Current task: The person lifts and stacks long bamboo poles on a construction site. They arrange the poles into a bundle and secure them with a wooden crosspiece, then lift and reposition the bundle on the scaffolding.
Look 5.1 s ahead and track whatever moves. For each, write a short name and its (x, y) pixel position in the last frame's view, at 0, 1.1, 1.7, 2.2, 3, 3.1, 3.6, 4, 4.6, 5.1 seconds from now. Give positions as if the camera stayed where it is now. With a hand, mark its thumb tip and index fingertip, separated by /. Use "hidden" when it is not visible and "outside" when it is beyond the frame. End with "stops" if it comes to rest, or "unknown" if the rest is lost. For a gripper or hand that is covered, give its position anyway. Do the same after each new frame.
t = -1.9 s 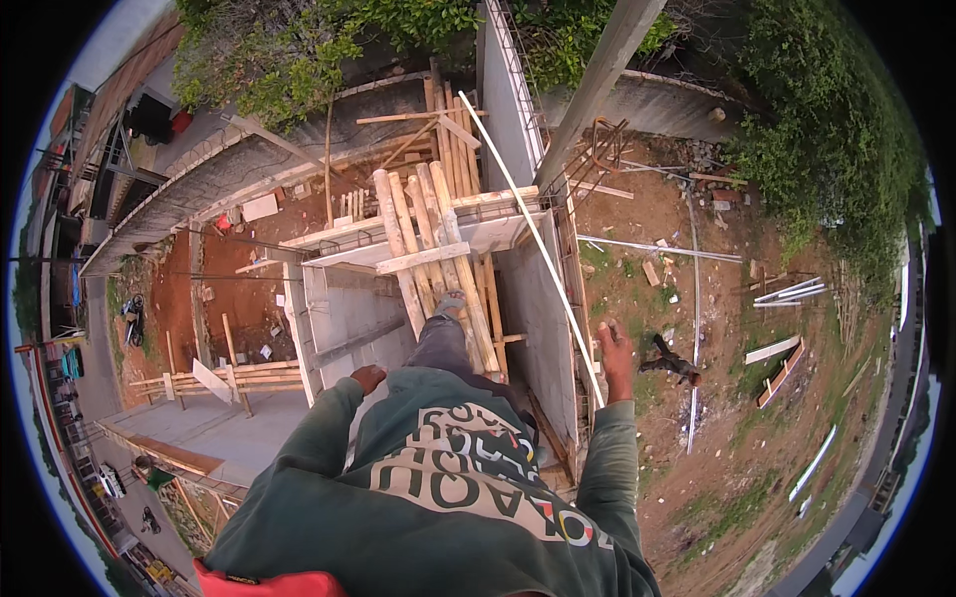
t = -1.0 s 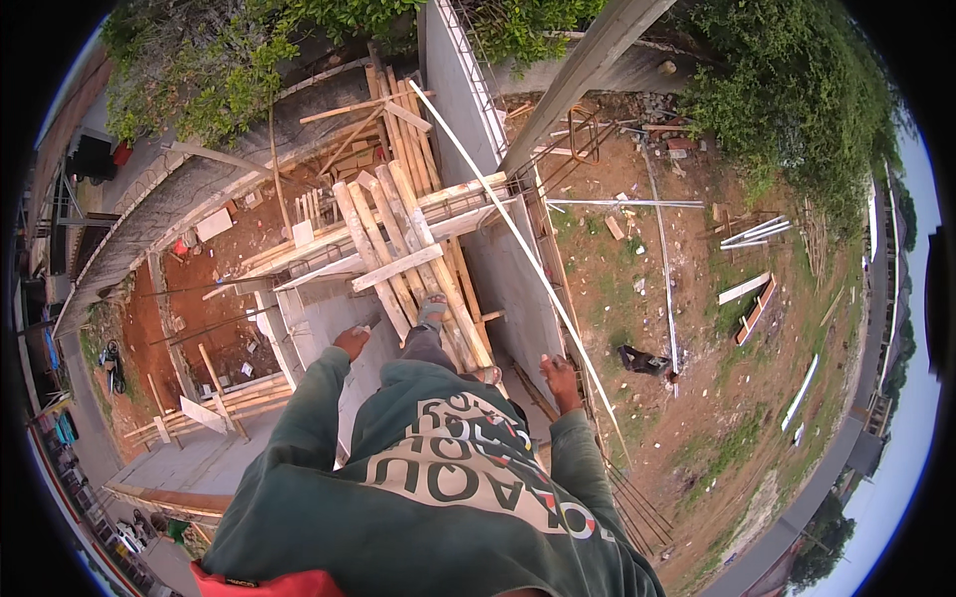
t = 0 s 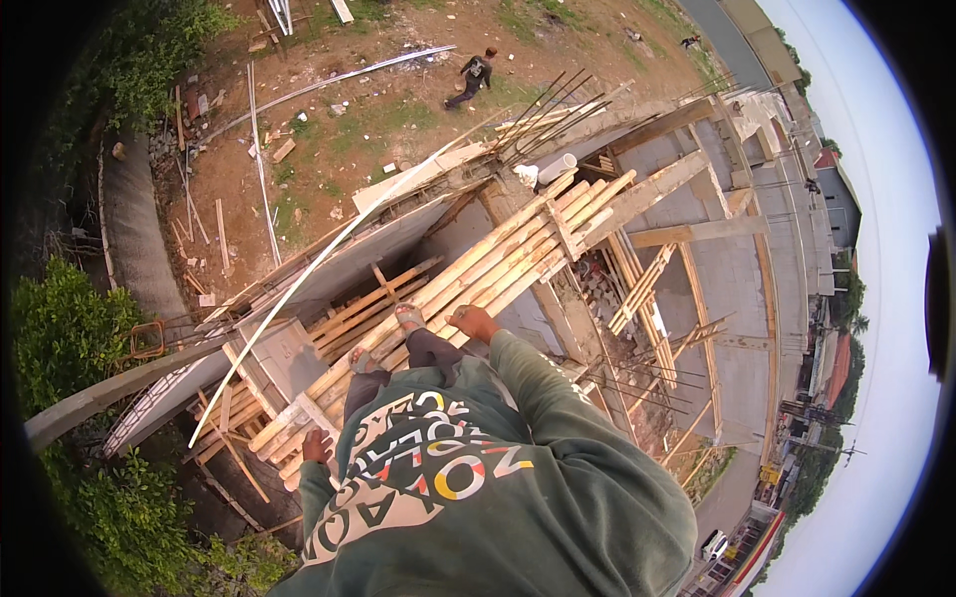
left hand: (312, 426)/(316, 424) (279, 381)/(281, 381) (299, 393)/(297, 384) (323, 415)/(331, 406) (140, 545)/(95, 482) unknown
right hand: (445, 319)/(455, 320) (450, 342)/(460, 345) (456, 354)/(465, 358) (482, 379)/(457, 388) (498, 358)/(502, 350) (494, 359)/(499, 356) (510, 358)/(512, 363) (509, 356)/(512, 359) (493, 349)/(498, 344) (485, 332)/(489, 328)

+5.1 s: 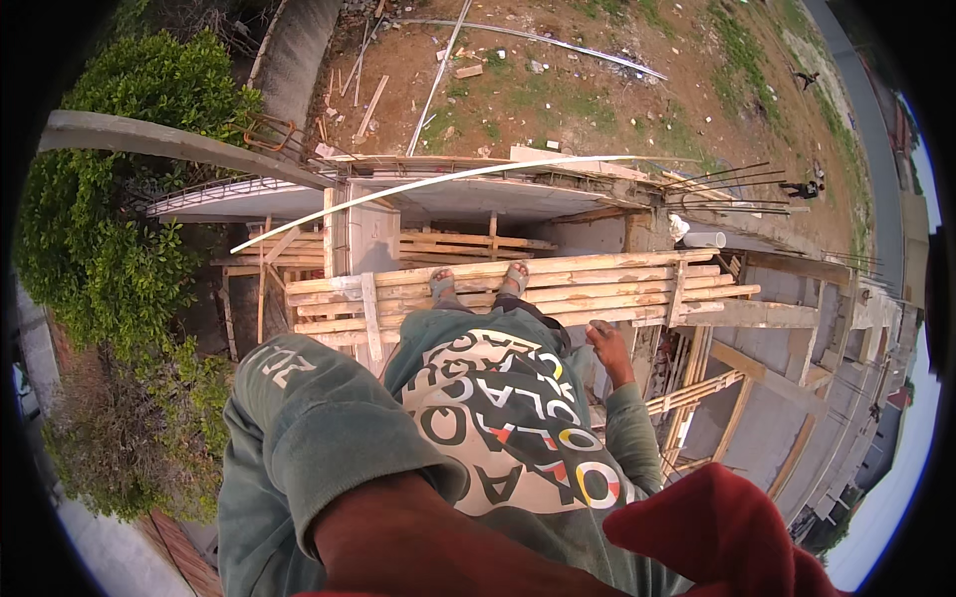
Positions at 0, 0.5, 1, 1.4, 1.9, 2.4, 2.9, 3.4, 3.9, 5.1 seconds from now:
left hand: (522, 565)/(545, 549) (518, 519)/(537, 503) (524, 501)/(543, 486) (582, 542)/(600, 527) (511, 483)/(531, 469) (506, 531)/(525, 523) (395, 562)/(418, 557) outside (104, 507)/(79, 444) unknown
right hand: (588, 328)/(590, 328) (583, 327)/(587, 326) (581, 326)/(585, 328) (584, 336)/(588, 338) (581, 313)/(583, 319) (574, 320)/(576, 324) (574, 320)/(576, 326) (581, 300)/(583, 306) (585, 291)/(585, 297) (562, 391)/(533, 405)

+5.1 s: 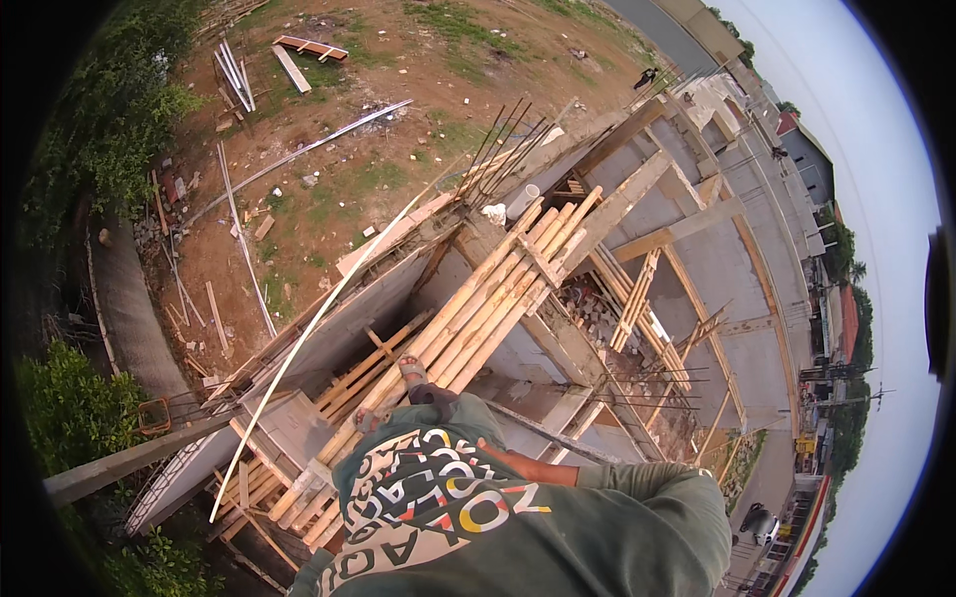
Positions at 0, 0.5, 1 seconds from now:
right hand: (476, 441)/(480, 461) (471, 457)/(473, 464) (473, 460)/(469, 459)

